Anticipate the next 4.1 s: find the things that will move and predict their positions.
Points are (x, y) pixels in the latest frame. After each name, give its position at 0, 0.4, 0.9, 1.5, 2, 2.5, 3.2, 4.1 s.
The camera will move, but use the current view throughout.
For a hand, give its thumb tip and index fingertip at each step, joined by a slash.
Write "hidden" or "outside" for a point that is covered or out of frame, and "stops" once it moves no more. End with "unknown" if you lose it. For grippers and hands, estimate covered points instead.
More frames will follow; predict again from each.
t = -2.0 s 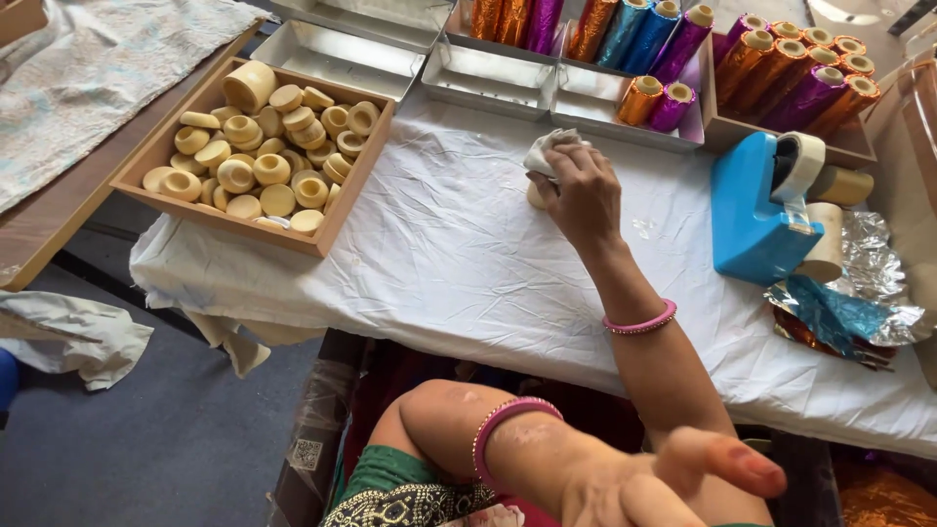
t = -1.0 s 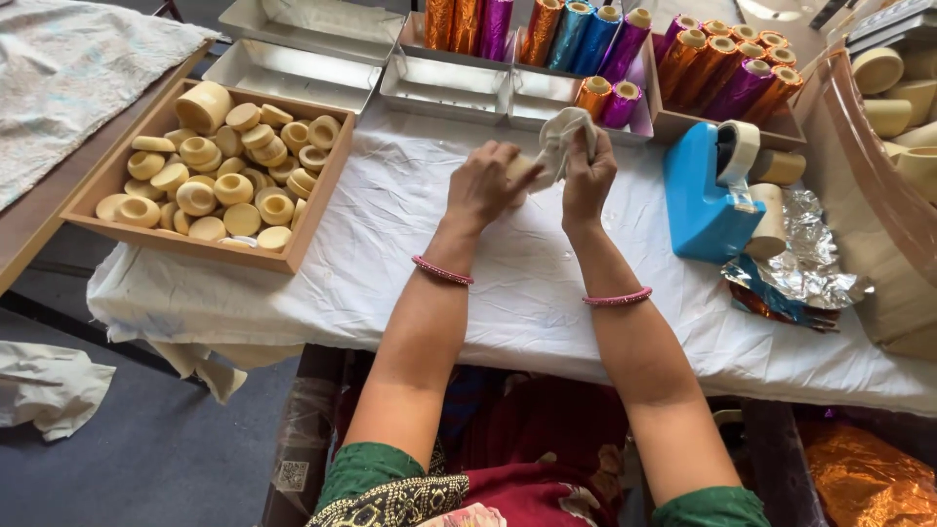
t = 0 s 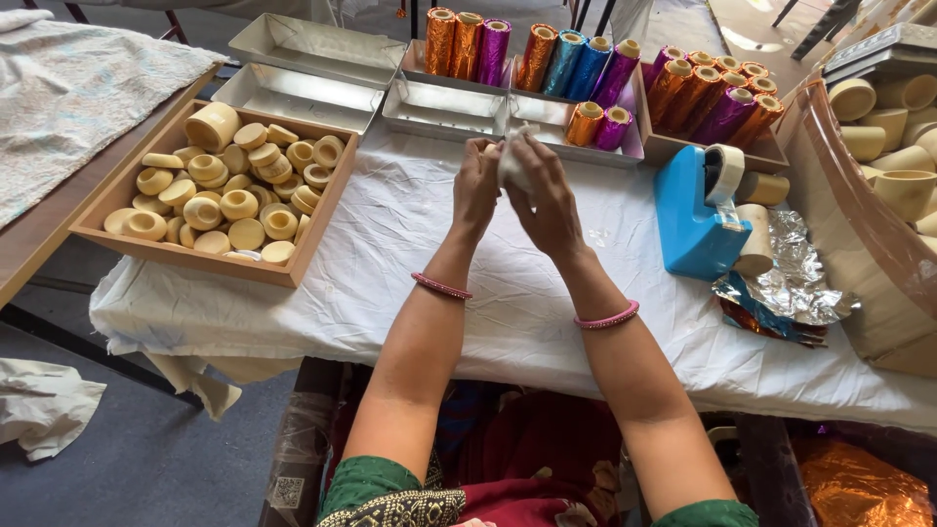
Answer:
small off-white wiping cloth: (514, 161) (501, 173) (496, 181) (524, 179) (516, 189) (508, 172) (517, 182) (530, 218)
left hand: (493, 144)/(499, 154) (474, 144)/(495, 156) (475, 155)/(481, 166) (496, 150)/(499, 159) (500, 151)/(506, 164) (501, 154)/(514, 164) (510, 157)/(531, 175) (519, 158)/(518, 169)
right hand: (504, 183)/(511, 147) (488, 202)/(489, 178) (497, 197)/(500, 166) (512, 172)/(513, 166) (524, 169)/(518, 158) (506, 183)/(519, 159) (515, 183)/(526, 176) (541, 169)/(529, 170)

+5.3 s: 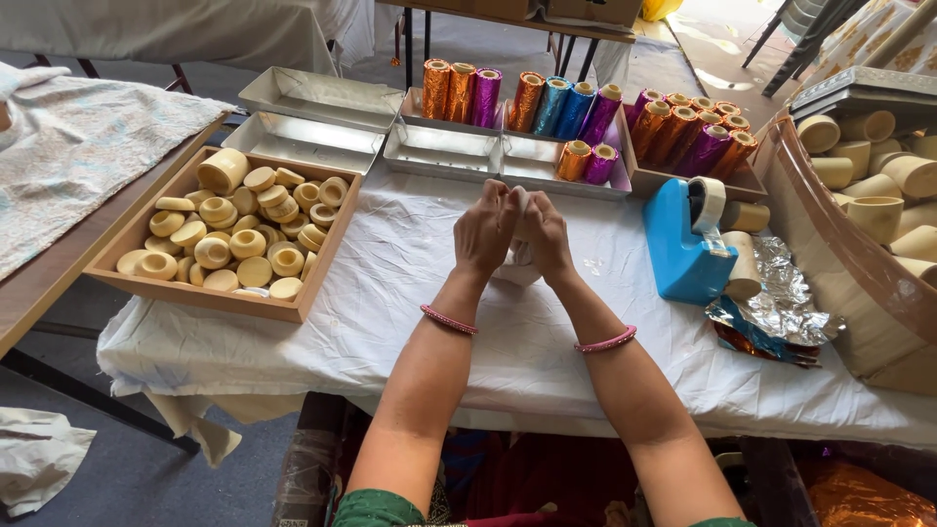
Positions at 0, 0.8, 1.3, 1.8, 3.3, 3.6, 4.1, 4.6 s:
small wooden cylindrical container: hidden hidden hidden (516, 218) (497, 203) (480, 209) (496, 220) (484, 202)
small off-white wiping cloth: (518, 246) (514, 243) (512, 244) (520, 257) (515, 246) (513, 241) (504, 259) (501, 245)
left hand: (509, 190)/(504, 195) (503, 191)/(506, 200) (505, 193)/(504, 203) (504, 191)/(508, 204) (498, 184)/(492, 191) (458, 176)/(473, 195) (478, 188)/(483, 202) (462, 181)/(469, 191)
right hand: (523, 201)/(516, 201) (523, 201)/(519, 203) (524, 200)/(518, 206) (524, 200)/(520, 205) (511, 208)/(521, 201) (511, 225)/(511, 220) (510, 222)/(498, 192) (487, 226)/(492, 190)

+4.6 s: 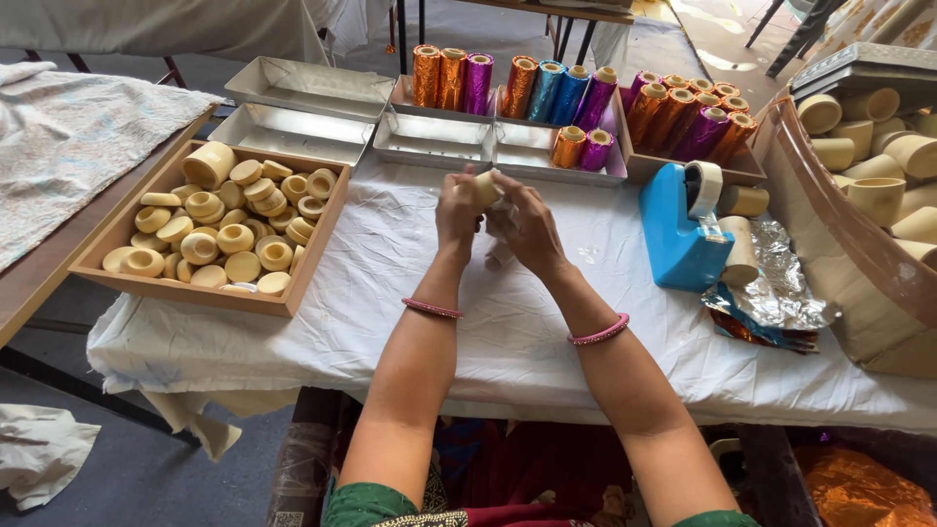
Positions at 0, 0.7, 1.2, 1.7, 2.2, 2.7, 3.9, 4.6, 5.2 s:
small wooden cylindrical container: (482, 190) hidden hidden hidden hidden (493, 207) stops
small off-white wiping cloth: (499, 234) (486, 205) (482, 197) (480, 195) (483, 192) (502, 231) (500, 244) stops
left hand: (459, 170)/(467, 180) (466, 176)/(481, 190) (463, 177)/(478, 179) (469, 178)/(485, 193) (474, 177)/(494, 197) (480, 177)/(493, 178) (481, 181)/(483, 193) (477, 175)/(478, 190) (475, 177)/(476, 190)
right hand: (485, 215)/(489, 178) (494, 214)/(482, 191) (501, 212)/(492, 192) (500, 205)/(491, 185) (499, 205)/(489, 191) (515, 200)/(504, 181) (506, 204)/(499, 188) stops

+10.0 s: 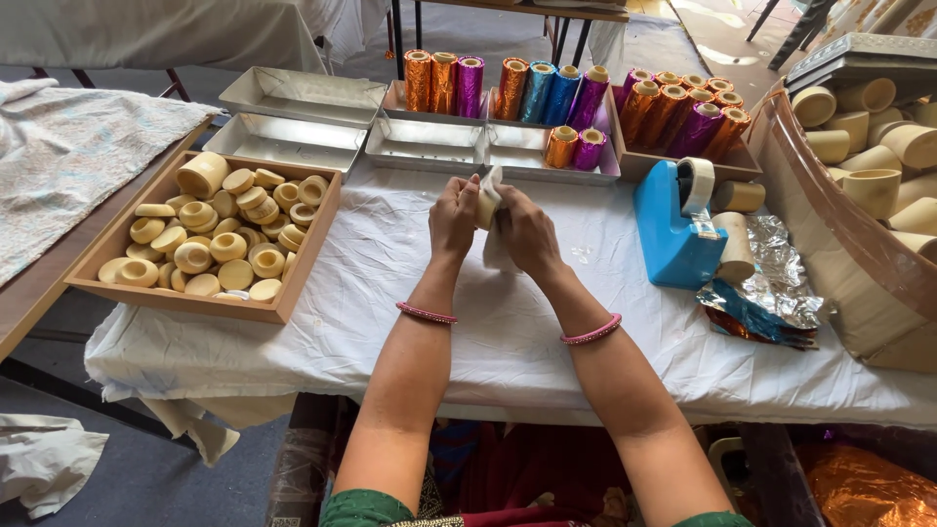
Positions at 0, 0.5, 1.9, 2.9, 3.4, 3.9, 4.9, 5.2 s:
small off-white wiping cloth: (495, 231) (497, 240) (500, 242) (490, 214) (482, 203) (507, 210) (502, 227) (497, 230)
left hand: (473, 177)/(478, 194) (469, 174)/(476, 199) (473, 178)/(476, 190) (460, 172)/(464, 181) (462, 177)/(471, 189) (507, 190)/(479, 181) (488, 177)/(474, 184) (464, 173)/(464, 195)
right hand: (500, 205)/(496, 186) (502, 210)/(498, 190) (502, 205)/(500, 188) (490, 213)/(487, 202) (490, 213)/(481, 189) (514, 195)/(508, 187) (503, 205)/(499, 194) (497, 218)/(488, 212)

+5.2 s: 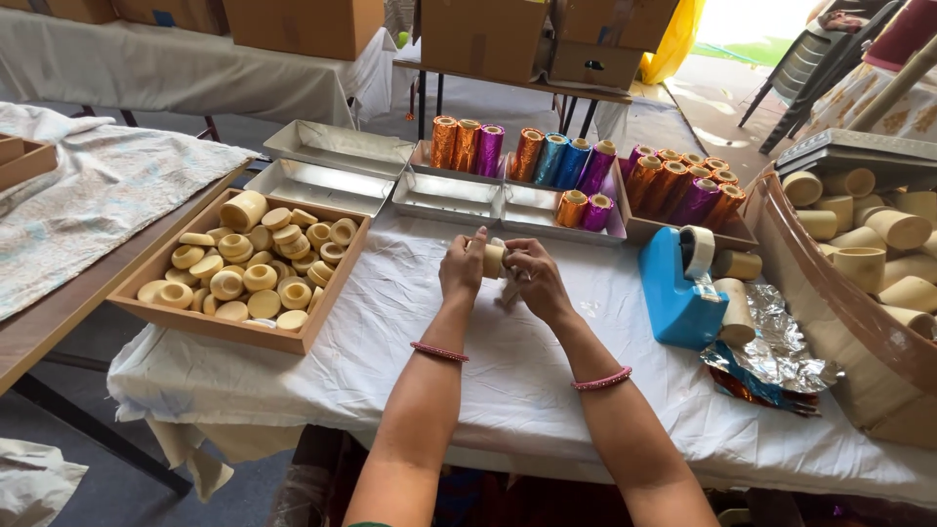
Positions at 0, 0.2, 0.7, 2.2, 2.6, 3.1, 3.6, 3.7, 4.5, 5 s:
small off-white wiping cloth: (511, 281) (514, 244) (513, 281) (520, 283) (515, 288) (520, 286) (524, 282) (523, 280) (521, 280) (515, 277)
left hand: (482, 227)/(480, 246) (478, 227)/(483, 251) (482, 226)/(479, 240) (501, 232)/(500, 252) (500, 228)/(497, 247) (502, 232)/(499, 250) (506, 231)/(498, 249) (503, 231)/(498, 252) (499, 232)/(496, 254) (476, 228)/(484, 248)
right hand: (511, 269)/(503, 264) (517, 264)/(514, 261) (509, 264)/(509, 263) (521, 259)/(510, 244) (520, 260)/(513, 243) (520, 264)/(514, 244) (520, 264)/(520, 246) (522, 263)/(521, 246) (519, 267)/(518, 249) (505, 271)/(510, 254)

